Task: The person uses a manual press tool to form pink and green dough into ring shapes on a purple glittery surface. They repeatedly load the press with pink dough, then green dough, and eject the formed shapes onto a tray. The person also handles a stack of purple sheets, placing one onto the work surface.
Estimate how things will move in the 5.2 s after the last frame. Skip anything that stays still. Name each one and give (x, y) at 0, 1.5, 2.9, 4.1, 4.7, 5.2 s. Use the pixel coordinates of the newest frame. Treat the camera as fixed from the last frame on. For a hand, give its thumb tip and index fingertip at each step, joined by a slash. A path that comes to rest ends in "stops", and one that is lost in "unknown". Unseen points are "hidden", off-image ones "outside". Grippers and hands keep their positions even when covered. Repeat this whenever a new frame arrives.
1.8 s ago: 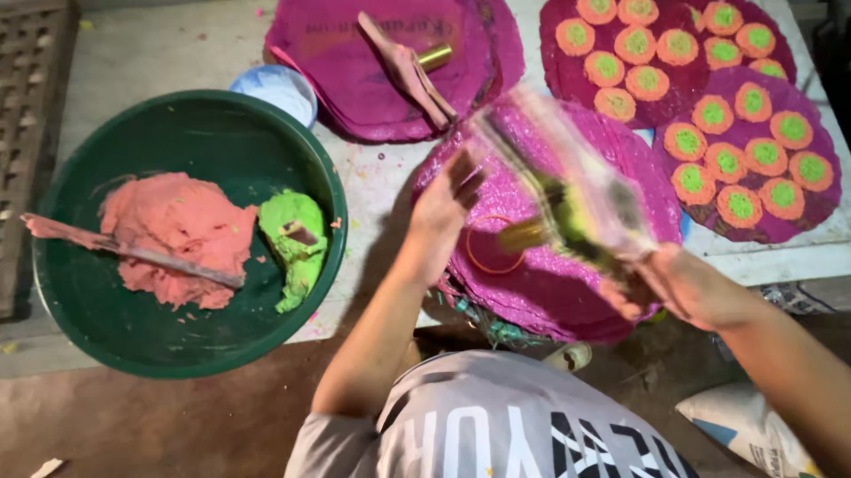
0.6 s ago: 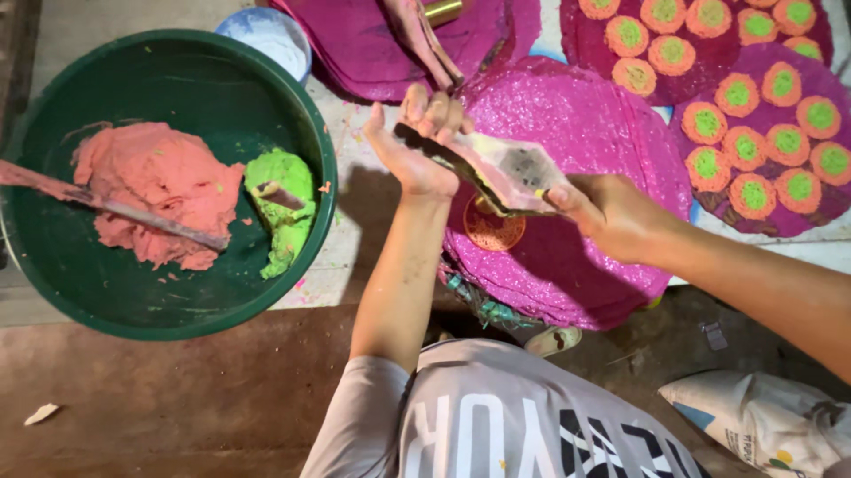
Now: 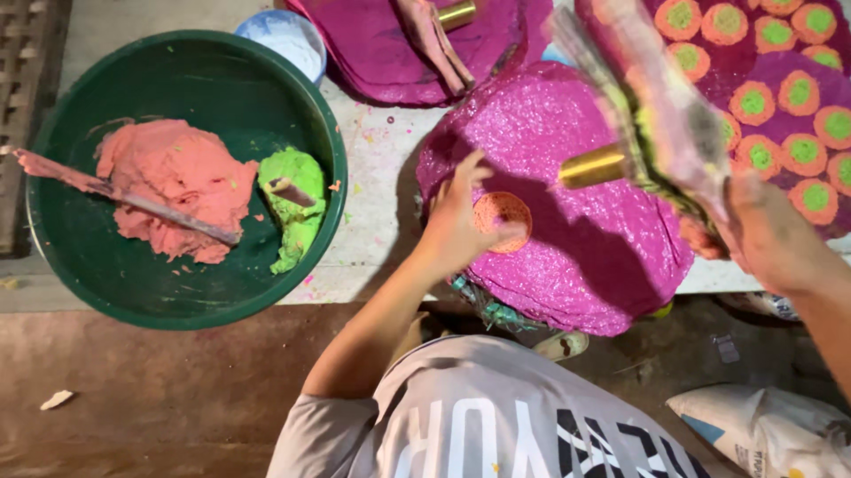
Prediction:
wooden dough press with brass nozzle and green smears: (658, 139) (531, 469) outside outside (40, 290) (45, 276)
thin red guide ring: (501, 222) (487, 171) stops
flat spatula coated in pink dough: (128, 198) (128, 198) (98, 194) (188, 235) (92, 293) (87, 285)
left hand: (518, 231)/(479, 153) (455, 465)/(469, 418) outside outside (67, 330)/(63, 296) (71, 284)/(25, 234)
right hand: (737, 173)/(685, 214) outside/(674, 437) (131, 230)/(133, 202) (205, 251)/(207, 234) (70, 332)/(44, 320) (42, 319)/(26, 299)

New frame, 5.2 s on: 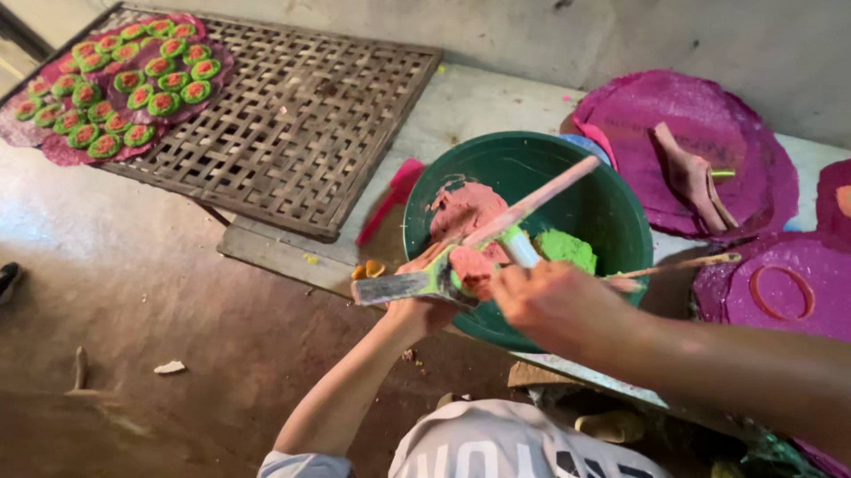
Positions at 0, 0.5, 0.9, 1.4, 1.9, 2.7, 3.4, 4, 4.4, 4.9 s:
wooden dough press with brass nozzle and green smears: (465, 263) (457, 243) (413, 223) (413, 206) (400, 179) outside outside outside outside outside
thin red guide ring: (782, 293) (782, 293) (782, 293) (782, 293) (782, 293) (782, 293) (782, 293) (782, 293) (801, 336) outside
flat spatula coated in pink dough: (552, 281) (544, 263) (459, 219) (478, 263) (449, 275) stops
stack of glossy purple round sheets: (785, 312) (785, 312) (785, 312) (785, 312) (785, 312) (785, 312) (785, 312) (811, 355) outside outside
left hand: (484, 276)/(468, 228) (481, 268)/(480, 247) (422, 219)/(419, 211) (426, 229)/(406, 199) (415, 234)/(410, 211) (762, 364)/(771, 356) outside (722, 301)/(679, 254) (769, 372)/(792, 351) outside
right hand: (523, 295)/(515, 276) (480, 290)/(490, 252) (509, 254)/(489, 235) (490, 275)/(487, 251) (493, 265)/(494, 215) outside outside outside outside outside

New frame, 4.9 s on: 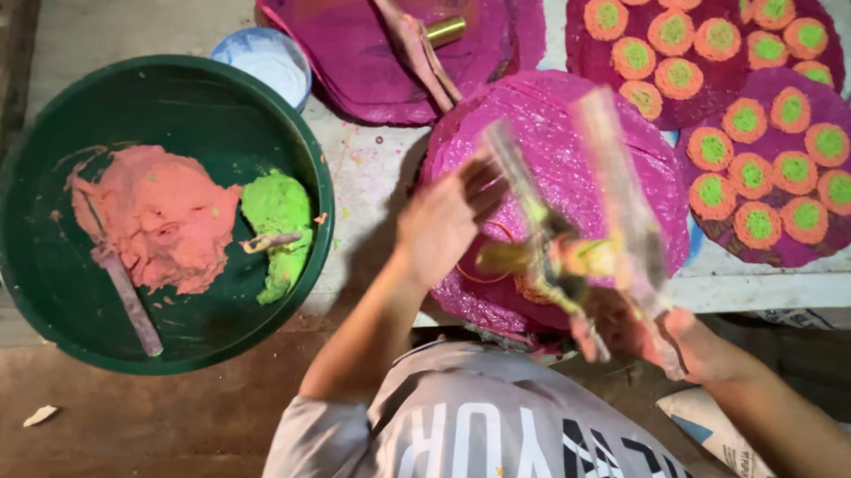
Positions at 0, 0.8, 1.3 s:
wooden dough press with brass nozzle and green smears: (585, 246) (536, 231) (535, 208)
left hand: (462, 172)/(501, 140) (403, 146)/(431, 144) (422, 114)/(440, 124)
right hand: (668, 322)/(581, 305) (608, 251)/(603, 309) (598, 237)/(606, 279)

